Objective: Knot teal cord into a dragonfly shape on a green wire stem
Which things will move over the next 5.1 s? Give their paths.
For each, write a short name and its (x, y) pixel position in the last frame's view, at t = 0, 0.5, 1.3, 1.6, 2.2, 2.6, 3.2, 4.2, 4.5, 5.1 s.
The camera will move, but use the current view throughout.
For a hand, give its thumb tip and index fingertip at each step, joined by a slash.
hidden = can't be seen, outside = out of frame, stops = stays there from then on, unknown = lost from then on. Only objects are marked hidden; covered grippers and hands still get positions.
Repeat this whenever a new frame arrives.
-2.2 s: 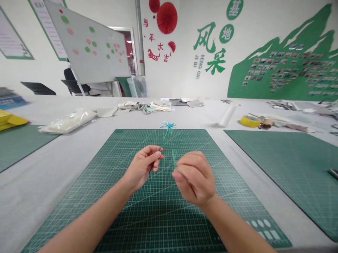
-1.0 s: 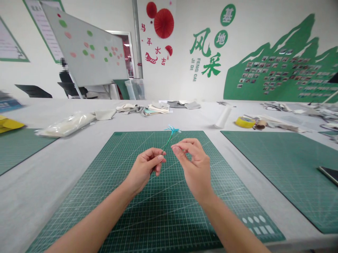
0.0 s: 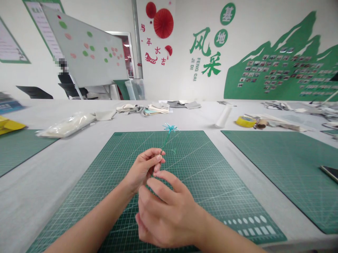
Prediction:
teal cord dragonfly on green wire stem: (169, 134) (171, 134) (176, 138) stops
left hand: (163, 157)/(163, 153) (163, 157)/(164, 155) (166, 159)/(167, 158) (164, 159)/(166, 157) (165, 160)/(166, 157) (165, 158)/(167, 156) (165, 158)/(166, 156) (169, 162)/(168, 159) stops
right hand: (140, 220)/(142, 213) (176, 137)/(176, 135) (192, 133)/(190, 136) (197, 132)/(195, 134) (196, 141)/(194, 141) (189, 151)/(187, 150) (190, 150)/(190, 149) (183, 137)/(181, 140) (184, 138)/(182, 141) (183, 139)/(181, 138)

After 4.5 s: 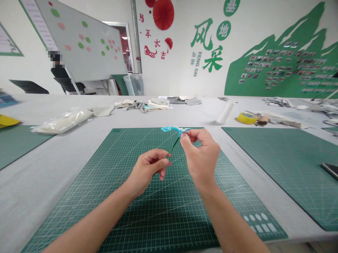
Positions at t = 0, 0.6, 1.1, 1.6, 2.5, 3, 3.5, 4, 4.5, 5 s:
right hand: (186, 135)/(183, 137) (185, 135)/(182, 134) (181, 138)/(182, 137) (190, 138)/(188, 139) (185, 134)/(184, 136) (184, 139)/(185, 137) (186, 136)/(184, 139) (180, 145)/(180, 144) (181, 138)/(183, 136) (181, 139)/(184, 140)

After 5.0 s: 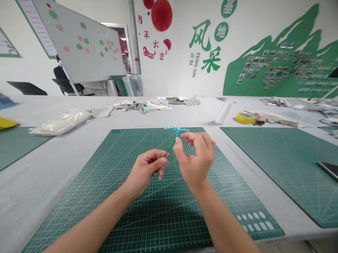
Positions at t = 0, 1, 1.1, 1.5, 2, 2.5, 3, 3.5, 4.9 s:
right hand: (178, 139)/(181, 140) (181, 136)/(182, 134) (181, 136)/(180, 136) (185, 138)/(183, 142) (184, 138)/(185, 136) (183, 137)/(182, 138) stops

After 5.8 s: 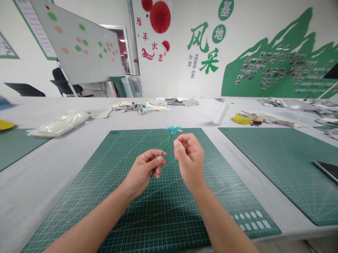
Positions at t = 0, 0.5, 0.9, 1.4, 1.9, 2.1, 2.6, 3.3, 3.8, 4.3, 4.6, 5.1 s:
teal cord dragonfly on green wire stem: (172, 134) (172, 134) (176, 135) (179, 137) (177, 136) (177, 136) (175, 135) (165, 136) (153, 144) (151, 146) (150, 147) (154, 149)
left hand: (165, 157)/(166, 155) (165, 157)/(166, 156) (167, 160)/(168, 158) (168, 161)/(169, 159) (167, 160)/(169, 158) (167, 160)/(169, 158) (166, 159)/(167, 157) (154, 150)/(156, 147) (147, 145)/(149, 144) (151, 148)/(153, 152) (151, 148)/(151, 153) (155, 151)/(154, 157)
right hand: (177, 142)/(177, 145) (191, 139)/(192, 140) (181, 138)/(181, 135) (189, 137)/(186, 135) (183, 140)/(182, 139) (185, 140)/(183, 136) (183, 140)/(183, 139) (158, 153)/(160, 158) (149, 163)/(153, 169) (154, 153)/(159, 149) (169, 144)/(166, 150) (173, 142)/(170, 147)

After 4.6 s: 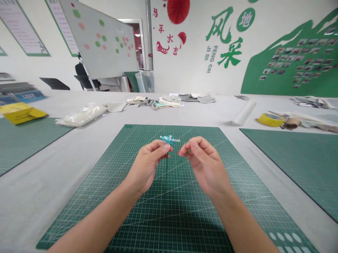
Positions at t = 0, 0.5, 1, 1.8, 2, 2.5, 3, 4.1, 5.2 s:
teal cord dragonfly on green wire stem: (168, 144) (173, 147) (176, 150) (175, 146) (175, 146) (172, 145) (165, 142) (172, 147) (171, 146)
left hand: (170, 146)/(170, 151) (175, 149)/(173, 156) (178, 152)/(176, 160) (175, 151)/(178, 153) (175, 150)/(178, 152) (174, 149)/(173, 153) (168, 144)/(168, 148) (176, 149)/(175, 154) (174, 148)/(173, 153)
right hand: (191, 143)/(188, 149) (197, 141)/(193, 147) (198, 140)/(194, 145) (189, 159)/(186, 163) (185, 163)/(183, 169) (177, 166)/(176, 175) (178, 165)/(179, 172) (183, 150)/(182, 154) (184, 153)/(184, 157)

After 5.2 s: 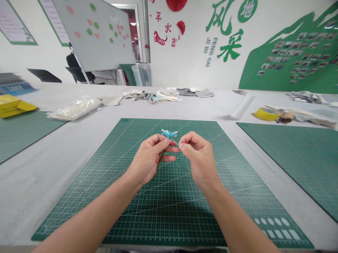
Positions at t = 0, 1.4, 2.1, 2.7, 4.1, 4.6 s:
left hand: (171, 140)/(170, 144) (174, 141)/(174, 148) (174, 142)/(173, 150) stops
right hand: (181, 145)/(181, 148) (179, 141)/(178, 143) (179, 141)/(177, 144) (178, 141)/(176, 142) (178, 141)/(177, 143) (179, 138)/(177, 145)

